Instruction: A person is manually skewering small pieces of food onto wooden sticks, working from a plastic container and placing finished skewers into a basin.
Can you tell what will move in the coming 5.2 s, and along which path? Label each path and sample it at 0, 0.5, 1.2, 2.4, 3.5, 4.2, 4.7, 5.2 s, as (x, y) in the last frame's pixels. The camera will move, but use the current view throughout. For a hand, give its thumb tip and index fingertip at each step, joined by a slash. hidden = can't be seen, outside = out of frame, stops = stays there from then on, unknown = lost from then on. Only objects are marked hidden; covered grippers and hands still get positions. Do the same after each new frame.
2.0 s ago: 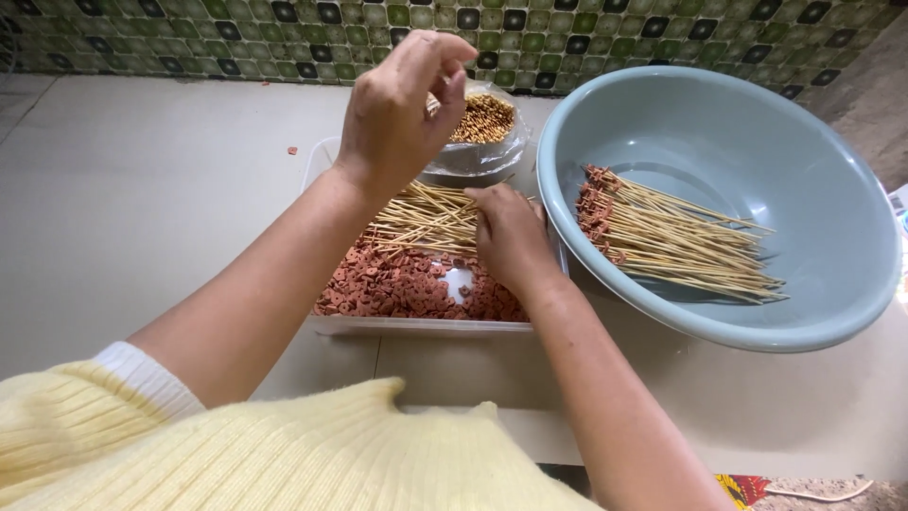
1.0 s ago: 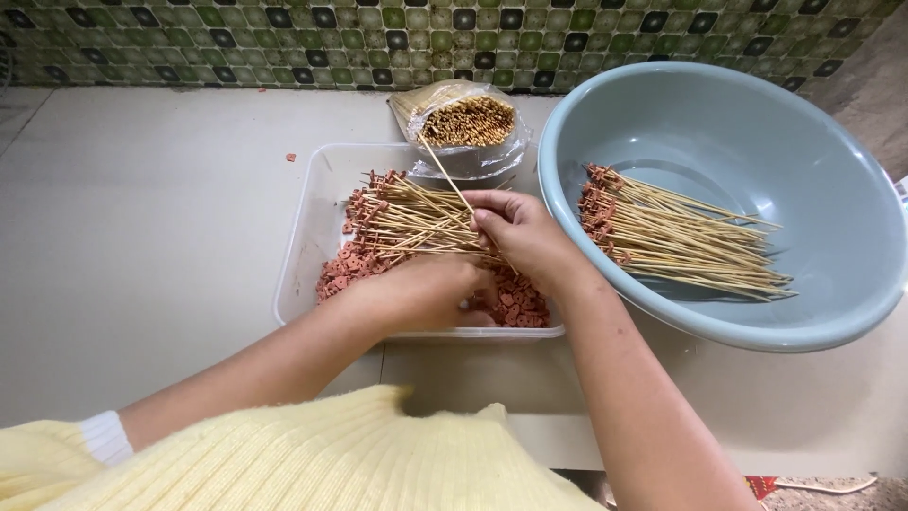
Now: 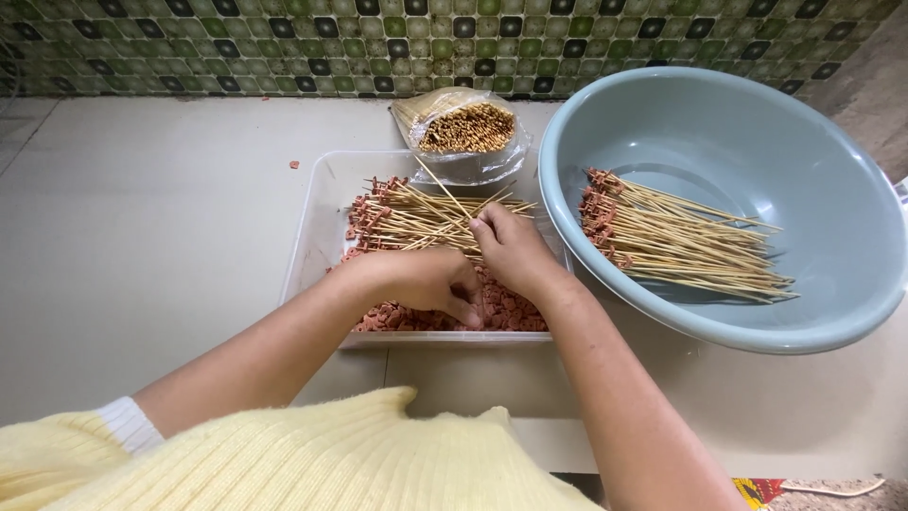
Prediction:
small sausage slice: hidden (469, 299) (399, 168) (412, 183) hidden hidden hidden hidden
left hand: (484, 326)/(475, 323) (475, 293)/(472, 297) (400, 166)/(397, 166) (411, 185)/(414, 176) (437, 178)/(422, 177) (440, 127)/(444, 128) (488, 256)/(499, 260) (510, 320)/(505, 314)
right hand: (476, 223)/(478, 236) (477, 225)/(472, 225) (480, 227)/(453, 210) (488, 237)/(459, 219) (484, 237)/(473, 204) (485, 236)/(473, 218) (505, 201)/(481, 187) (486, 217)/(466, 205)

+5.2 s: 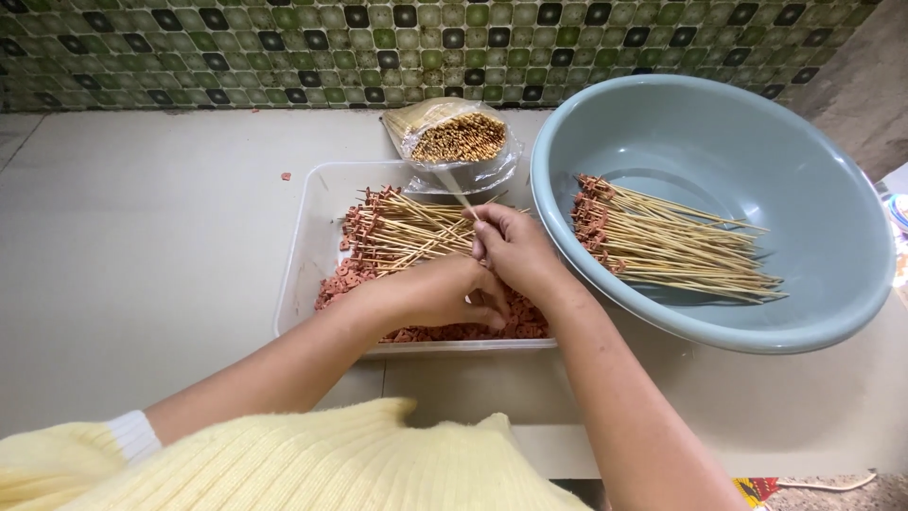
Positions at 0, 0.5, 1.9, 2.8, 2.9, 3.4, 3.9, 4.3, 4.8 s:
wooden skewer: (471, 212) (468, 210) (452, 219) (451, 219) (451, 219) (453, 221) hidden hidden hidden
left hand: (506, 326)/(500, 320) (491, 337)/(481, 321) (388, 179)/(373, 164) (393, 188)/(387, 165) (394, 188)/(391, 172) (405, 188)/(402, 178) (387, 188)/(380, 174) (457, 196)/(457, 166) (440, 155)/(437, 152)
right hand: (479, 224)/(459, 213) (483, 220)/(462, 215) (475, 238)/(444, 216) (474, 242)/(446, 221) (474, 241)/(446, 221) (478, 242)/(450, 222) (486, 239)/(467, 246) (481, 245)/(466, 232) (479, 250)/(465, 243)

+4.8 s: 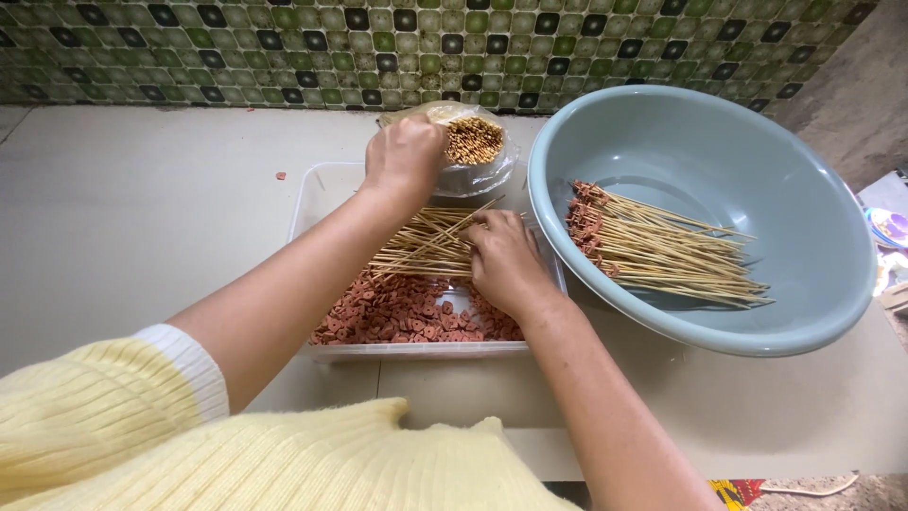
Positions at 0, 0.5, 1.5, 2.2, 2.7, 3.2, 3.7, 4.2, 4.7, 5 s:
wooden skewer: hidden hidden (479, 207) (475, 208) (476, 212) (475, 212) (474, 212) (474, 211) (479, 205) (464, 224)
small sausage slice: hidden hidden hidden hidden hidden hidden hidden hidden (464, 220) (420, 178)
left hand: (438, 160)/(435, 158) (445, 119)/(439, 126) (524, 317)/(519, 306) (493, 332)/(481, 314) (475, 338)/(458, 341) (462, 338)/(467, 333) (448, 326)/(461, 321) (445, 325)/(466, 318) (460, 232)/(461, 224) (422, 183)/(420, 172)
right hand: (477, 255)/(462, 248) (480, 253)/(459, 233) (469, 219)/(462, 194) (472, 214)/(454, 210) (473, 217)/(456, 218) (473, 219)/(456, 221) (472, 218)/(456, 221) (473, 219)/(457, 220) (483, 213)/(461, 215) (475, 238)/(448, 211)

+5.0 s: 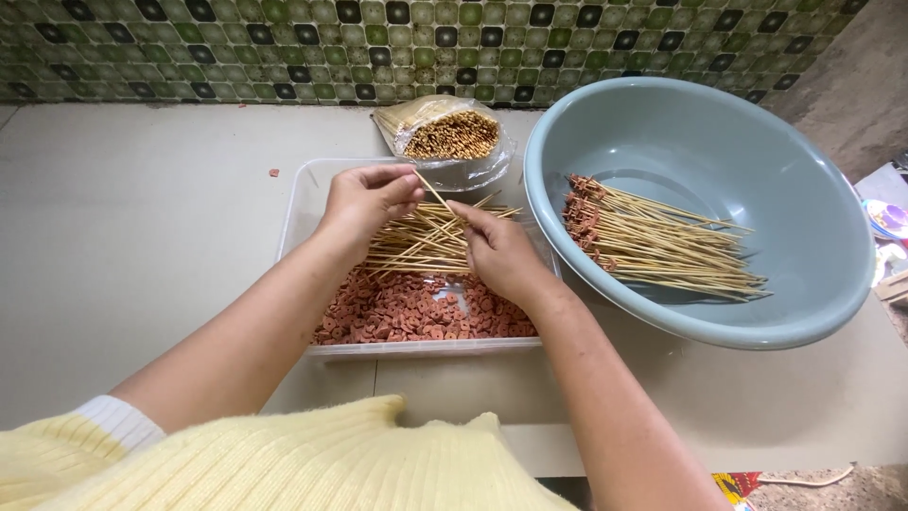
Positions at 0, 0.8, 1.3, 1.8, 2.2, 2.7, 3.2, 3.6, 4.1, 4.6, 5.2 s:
wooden skewer: hidden hidden hidden hidden hidden hidden hidden hidden (379, 103) (448, 186) (436, 218)
left hand: (417, 178)/(414, 167) (409, 183)/(411, 163) (418, 191)/(418, 180) (414, 215)/(415, 209) (406, 213)/(397, 209) (429, 156)/(437, 164) (427, 160)/(411, 160) (417, 115)/(410, 126) (322, 17)/(335, 37) (344, 84)/(366, 115) (369, 158)/(379, 171)
right hand: (471, 234)/(443, 207) (469, 239)/(441, 210) (469, 240)/(441, 212) (470, 239)/(448, 220) (469, 241)/(454, 216) (470, 242)/(452, 225) (467, 244)/(453, 226) (474, 244)/(454, 218) (469, 237)/(460, 196) (473, 226)/(455, 213) (461, 234)/(444, 224)

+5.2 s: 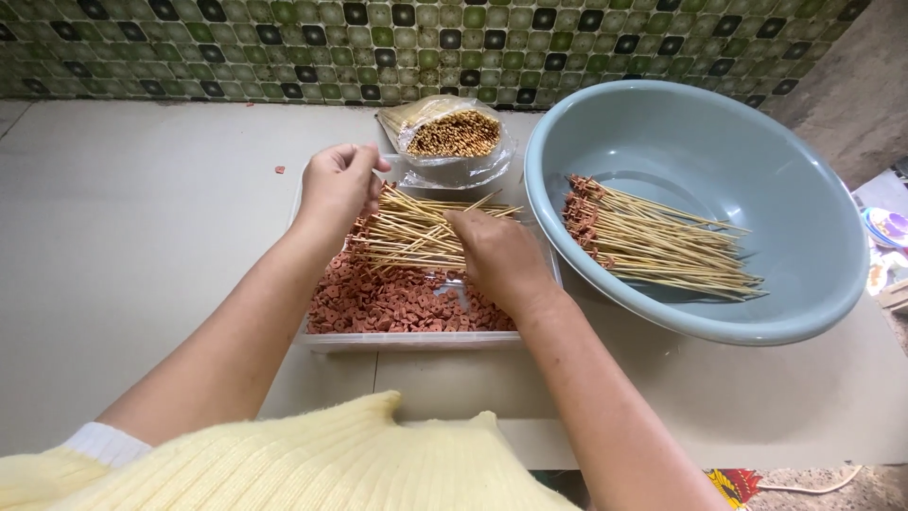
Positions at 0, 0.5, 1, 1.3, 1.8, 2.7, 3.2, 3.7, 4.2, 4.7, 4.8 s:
left hand: (376, 156)/(386, 169) (432, 199)/(426, 211) (465, 341)/(454, 323) (462, 345)/(458, 322) (458, 336)/(465, 325) (454, 334)/(471, 309) (444, 326)/(467, 305) (434, 321)/(456, 288) (421, 315)/(440, 287) (422, 235)/(423, 214) (417, 220)/(414, 197)

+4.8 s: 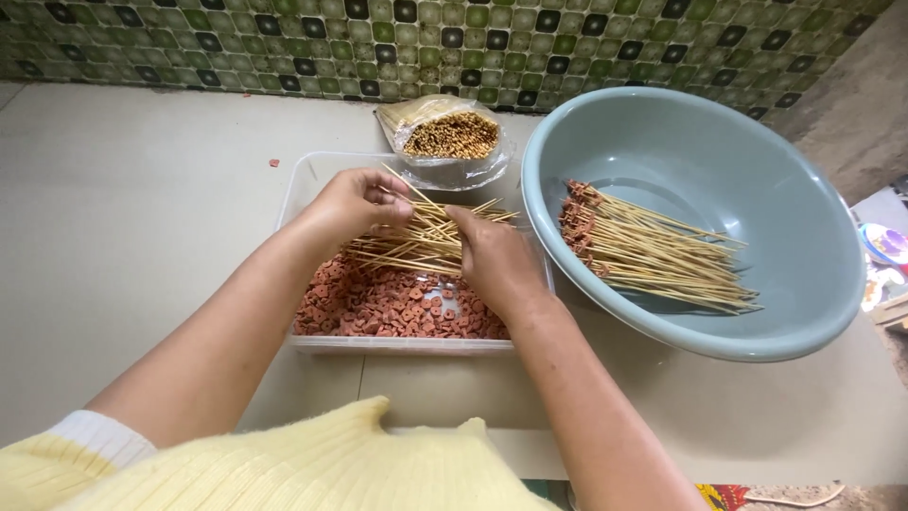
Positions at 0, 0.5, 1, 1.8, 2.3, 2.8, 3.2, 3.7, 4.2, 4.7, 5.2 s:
small sausage slice: (406, 206) (385, 181) (382, 183) (375, 183) (380, 180) hidden hidden hidden hidden hidden hidden
left hand: (410, 217)/(408, 193) (386, 185)/(370, 168) (382, 184)/(367, 165) (373, 176)/(356, 163) (380, 180)/(370, 146) (401, 217)/(398, 208) (386, 212)/(380, 206) (422, 179)/(420, 170) (416, 158)/(417, 151) (413, 146)/(404, 154) (407, 99)/(404, 97)
right hand: (469, 237)/(446, 219) (468, 239)/(443, 221) (467, 243)/(440, 226) (468, 244)/(439, 223) (469, 246)/(439, 224) (465, 244)/(449, 237) (473, 239)/(452, 216) (469, 243)/(452, 231) (468, 244)/(451, 237) (466, 243)/(453, 237) (469, 242)/(451, 223)

